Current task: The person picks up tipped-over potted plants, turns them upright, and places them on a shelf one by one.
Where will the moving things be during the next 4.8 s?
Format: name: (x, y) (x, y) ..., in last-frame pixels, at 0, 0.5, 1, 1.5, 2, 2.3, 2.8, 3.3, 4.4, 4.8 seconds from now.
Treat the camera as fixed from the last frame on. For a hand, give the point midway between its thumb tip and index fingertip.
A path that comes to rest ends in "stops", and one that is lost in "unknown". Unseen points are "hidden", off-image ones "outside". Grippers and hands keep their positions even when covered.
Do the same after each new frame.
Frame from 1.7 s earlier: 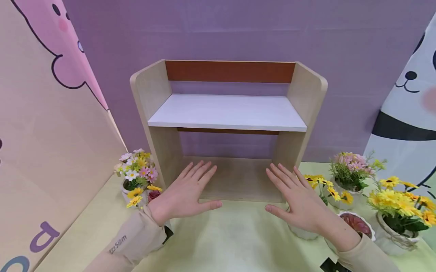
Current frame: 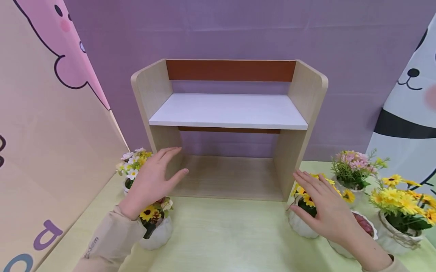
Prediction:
red succulent in white ribbed pot: (357, 231) (357, 231) (357, 231) (357, 231) (357, 231) (357, 231) (357, 231) (357, 231) (349, 233) (348, 234)
left hand: (180, 159) (162, 150) (149, 143) (146, 138) (149, 133) (151, 131) (151, 130) (151, 129) (151, 132) (151, 132)
right hand: (283, 189) (298, 191) (314, 196) (326, 199) (337, 204) (341, 206) (344, 209) (343, 214) (344, 222) (344, 225)

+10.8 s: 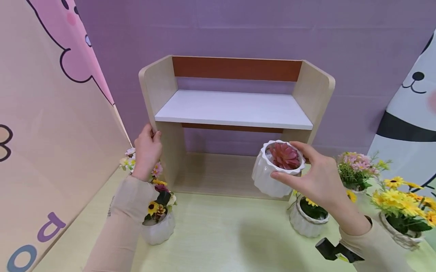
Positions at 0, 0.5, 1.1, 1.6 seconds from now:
red succulent in white ribbed pot: hidden (275, 156) (276, 140) (275, 132)

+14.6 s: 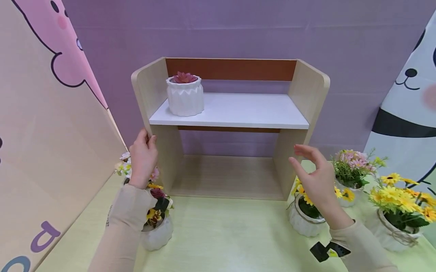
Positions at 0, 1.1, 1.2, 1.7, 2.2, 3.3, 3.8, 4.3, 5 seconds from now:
right hand: (284, 152) (289, 179) (290, 181) (297, 196) (305, 204) (306, 211) (305, 207) stops

